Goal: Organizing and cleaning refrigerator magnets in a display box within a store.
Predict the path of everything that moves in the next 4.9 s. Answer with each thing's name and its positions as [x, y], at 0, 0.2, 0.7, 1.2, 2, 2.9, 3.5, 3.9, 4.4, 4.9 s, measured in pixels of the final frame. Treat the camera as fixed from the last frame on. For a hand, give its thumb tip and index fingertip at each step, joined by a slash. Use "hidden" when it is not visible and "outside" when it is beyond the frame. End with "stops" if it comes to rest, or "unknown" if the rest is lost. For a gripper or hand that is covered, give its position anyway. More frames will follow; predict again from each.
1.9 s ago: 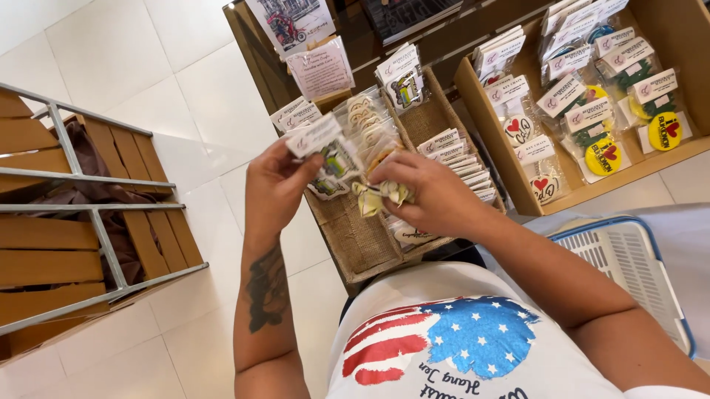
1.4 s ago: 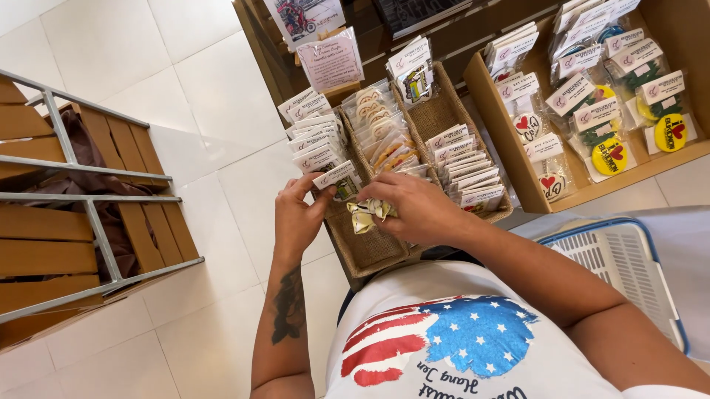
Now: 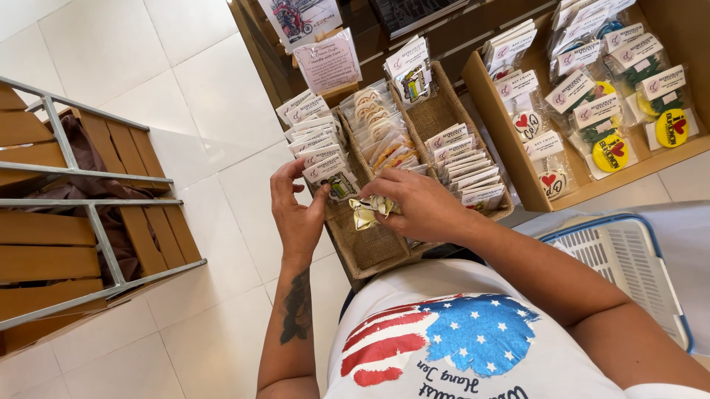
crumpled yellow cloth: [372, 211] [374, 209] [410, 177] [448, 152] [471, 91] [404, 176] [409, 175] [426, 167] [471, 145] [484, 122]
packaged green jeepney magnet: [410, 76] [410, 76] [410, 76] [410, 76] [427, 94] [335, 184] [336, 177] [346, 175] hidden hidden
packaged green jeepney magnet: hidden hidden hidden hidden [414, 64] [414, 64] [414, 64] [414, 64] [414, 64] [428, 64]
left hand: [329, 183]/[302, 159] [329, 180]/[294, 151] [378, 123]/[371, 99] [385, 84]/[384, 60] [421, 105]/[414, 72] [330, 191]/[327, 172] [327, 180]/[325, 162] [339, 152]/[335, 126] [390, 84]/[385, 64] [418, 54]/[413, 44]
right hand: [379, 213]/[366, 196] [382, 213]/[368, 194] [419, 185]/[404, 165] [454, 162]/[442, 139] [469, 102]/[476, 67] [409, 185]/[397, 163] [416, 184]/[403, 162] [429, 177]/[421, 155] [475, 151]/[469, 128] [486, 128]/[484, 106]

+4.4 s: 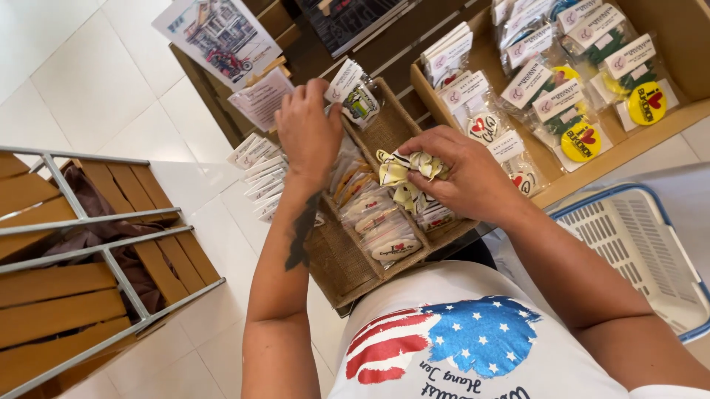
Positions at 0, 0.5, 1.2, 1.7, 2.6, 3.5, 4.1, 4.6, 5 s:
crumpled yellow cloth: [408, 168] [416, 145] [366, 198] [344, 225] [306, 247] [315, 228] [435, 171] [408, 194] [379, 210]
packaged green jeepney magnet: [354, 95] [354, 95] [294, 190] [301, 220] [300, 214] stops
left hand: [338, 107]/[328, 90] [343, 87]/[337, 77] [291, 183]/[279, 161] [297, 221]/[294, 214] [206, 202]/[220, 165] [205, 206]/[202, 170] [334, 204]/[263, 183] [311, 213]/[288, 200] [307, 222]/[300, 224]
right hand: [413, 174]/[403, 152] [420, 151]/[413, 130] [374, 206]/[355, 185] [358, 234]/[339, 216] [313, 258]/[303, 188] [324, 243]/[303, 193] [442, 167]/[441, 140] [416, 183]/[402, 164] [383, 204]/[370, 183]

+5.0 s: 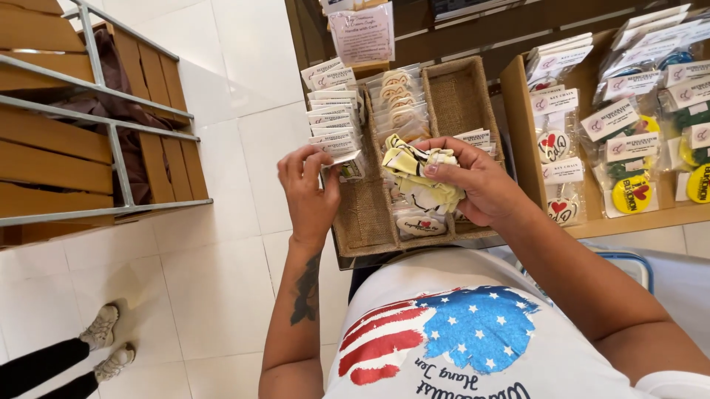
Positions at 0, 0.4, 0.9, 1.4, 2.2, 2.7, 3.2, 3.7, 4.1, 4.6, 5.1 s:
crumpled yellow cloth: [422, 175] [410, 156] [403, 167] [440, 155] [503, 100] [491, 107] [418, 153] [423, 157] [436, 152] [523, 156] [594, 138]
packaged green jeepney magnet: hidden [341, 152] [341, 152] [341, 152] [341, 152] [341, 152] [341, 152] [338, 159] [345, 163] [427, 138] [491, 86]
packaged green jeepney magnet: [345, 163] [348, 174] [362, 129] [434, 50] [465, 45] [455, 51] stops
left hand: [339, 165]/[334, 163] [344, 181]/[344, 170] [358, 129]/[345, 103] [424, 59]/[421, 28] [455, 49]/[461, 32] [444, 46]/[438, 22] [344, 141]/[342, 126] [346, 162]/[344, 150] [353, 167]/[359, 156] [449, 144]/[456, 123] [514, 102]/[528, 68]
right hand: [430, 170]/[421, 147] [417, 162]/[420, 131] [414, 190]/[400, 166] [450, 169]/[440, 140] [504, 114]/[509, 88] [494, 122]/[496, 92] [418, 164]/[419, 139] [424, 168]/[423, 143] [437, 167]/[438, 141] [525, 177]/[529, 147] [579, 159]/[610, 130]

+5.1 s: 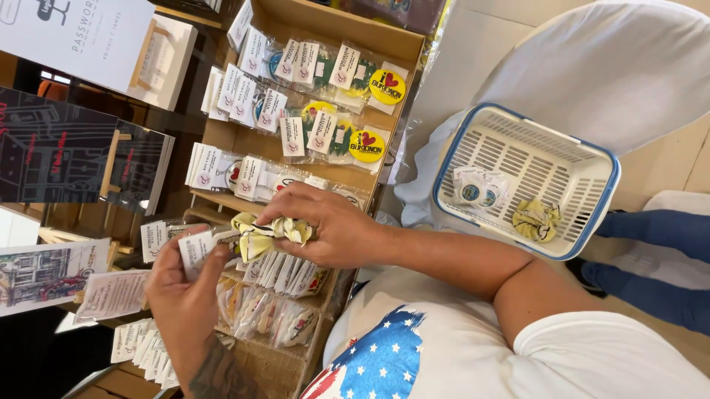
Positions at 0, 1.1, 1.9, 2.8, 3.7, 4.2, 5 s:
crumpled yellow cloth: [267, 234] [243, 286] [239, 296] [236, 323] [230, 353] [207, 366] [240, 343]
packaged green jeepney magnet: hidden hidden hidden [183, 395] outside outside [134, 350]
packaged green jeepney magnet: [210, 248] [162, 276] [169, 271] [152, 299] stops
left hand: [221, 253]/[202, 229] [164, 275]/[156, 262] [172, 267]/[153, 262] [158, 374]/[131, 376] [202, 394]/outside outside [145, 341]/[123, 336]
right hand: [284, 245]/[264, 224] [260, 287]/[234, 278] [254, 297]/[230, 290] [252, 326]/[225, 323] [243, 354]/[220, 351] [220, 366]/[195, 367] [262, 341]/[233, 341]

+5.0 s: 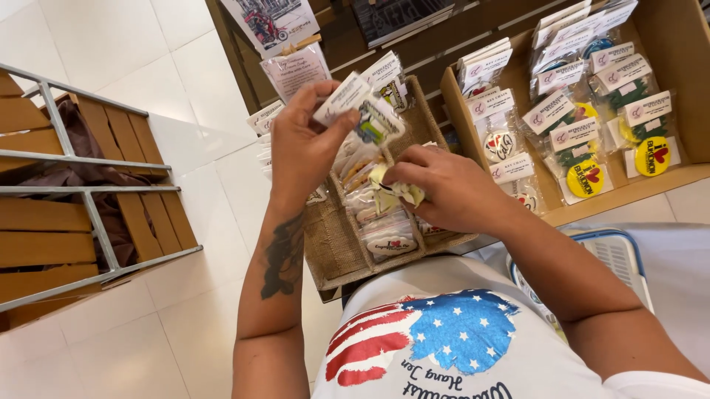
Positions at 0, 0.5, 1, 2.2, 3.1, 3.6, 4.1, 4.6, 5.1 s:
crumpled yellow cloth: [394, 190] [418, 190] [420, 187] [399, 182] [401, 186] [380, 179] [384, 196] [395, 190] [408, 180]
packaged green jeepney magnet: [359, 112] [401, 95] [401, 94] [387, 94] stops
packaged green jeepney magnet: hidden [304, 181] [304, 181] [304, 181] [306, 205] [330, 185] [331, 177] [338, 167] [346, 161]
left hand: [355, 115]/[344, 93] [395, 99]/[395, 79] [392, 93]/[392, 80] [303, 179]/[290, 156] [315, 209]/[315, 198] [333, 191]/[324, 173] [328, 186]/[318, 164] [331, 175]/[321, 150] [337, 169]/[328, 141]
right hand: [409, 204]/[394, 183] [438, 202]/[416, 180] [436, 198]/[417, 177] [405, 191]/[393, 171] [408, 196]/[399, 177] [381, 190]/[374, 167] [400, 207]/[379, 189] [407, 203]/[387, 182] [414, 187]/[396, 168]

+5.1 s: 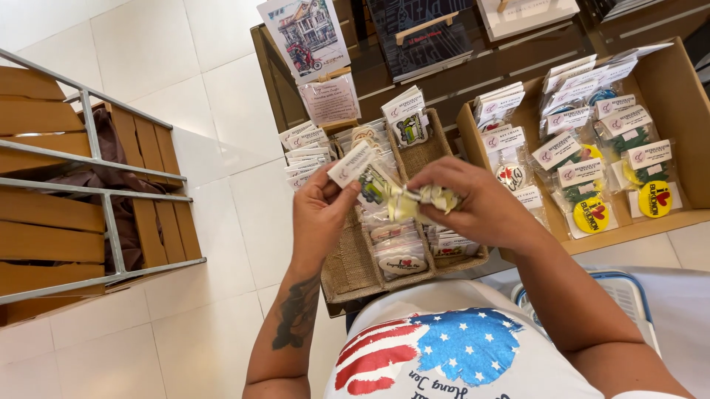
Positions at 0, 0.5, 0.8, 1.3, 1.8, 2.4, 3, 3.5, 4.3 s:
crumpled yellow cloth: [419, 201] [433, 203] [469, 170] [465, 159] [456, 164] [428, 178] [397, 200] [400, 200] [420, 211]
packaged green jeepney magnet: [365, 177] [383, 156] [410, 126] [418, 130] [416, 126] stops
packaged green jeepney magnet: [316, 191] [316, 191] [316, 191] [316, 191] [316, 191] [316, 191] [316, 191] [320, 202] [376, 143]
left hand: [354, 185]/[348, 159] [375, 165]/[369, 137] [398, 135]/[399, 116] [410, 138]/[409, 127] [405, 137]/[402, 118] [380, 172]/[380, 158] [313, 190]/[302, 175] [322, 211]/[314, 190] [373, 146]/[363, 121]
right hand: [425, 208]/[410, 189] [440, 212]/[426, 191] [475, 180]/[465, 157] [469, 170]/[465, 146] [461, 175]/[455, 151] [432, 195]/[428, 170] [401, 212]/[392, 194] [404, 213]/[395, 193] [426, 218]/[410, 199]

